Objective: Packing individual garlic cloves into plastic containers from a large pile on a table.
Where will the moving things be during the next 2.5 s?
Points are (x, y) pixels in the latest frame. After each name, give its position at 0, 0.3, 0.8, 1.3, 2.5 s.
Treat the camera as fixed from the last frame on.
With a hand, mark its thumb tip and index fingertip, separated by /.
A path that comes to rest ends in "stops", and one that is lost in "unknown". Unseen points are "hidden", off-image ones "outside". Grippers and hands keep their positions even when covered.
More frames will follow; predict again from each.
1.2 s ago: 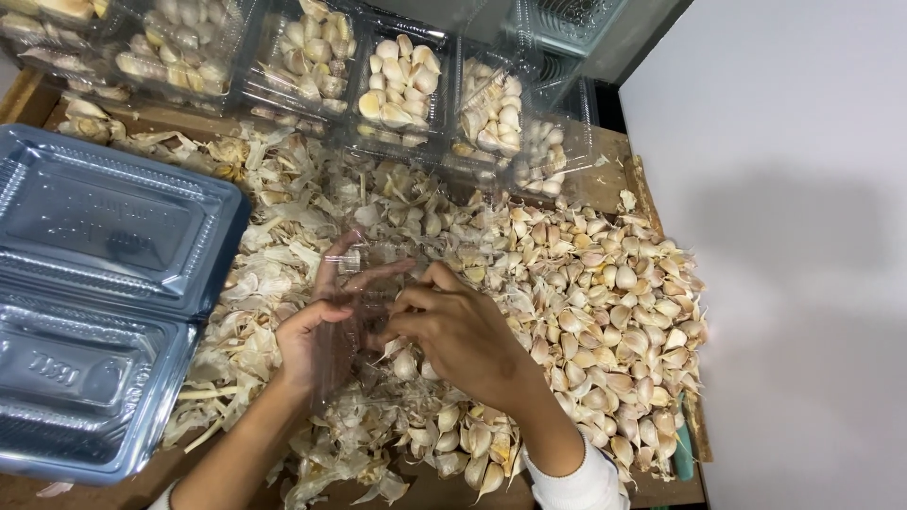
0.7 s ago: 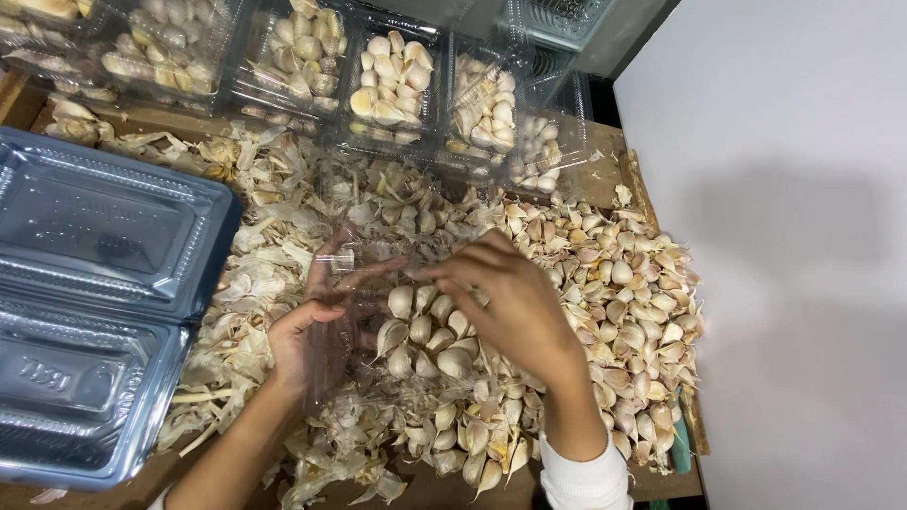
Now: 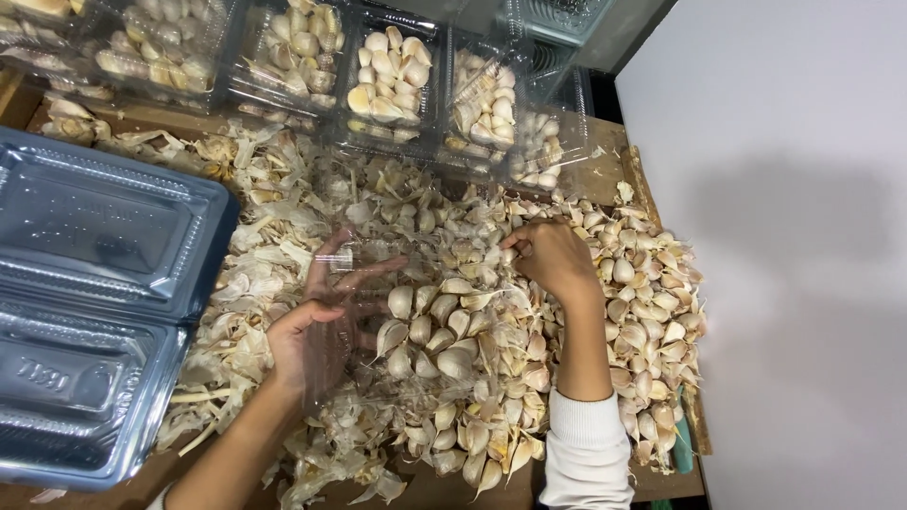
right hand: (524, 265)/(505, 247) (519, 278)/(512, 257) (521, 272)/(531, 247) (505, 265)/(497, 242) (412, 310)/(362, 311)

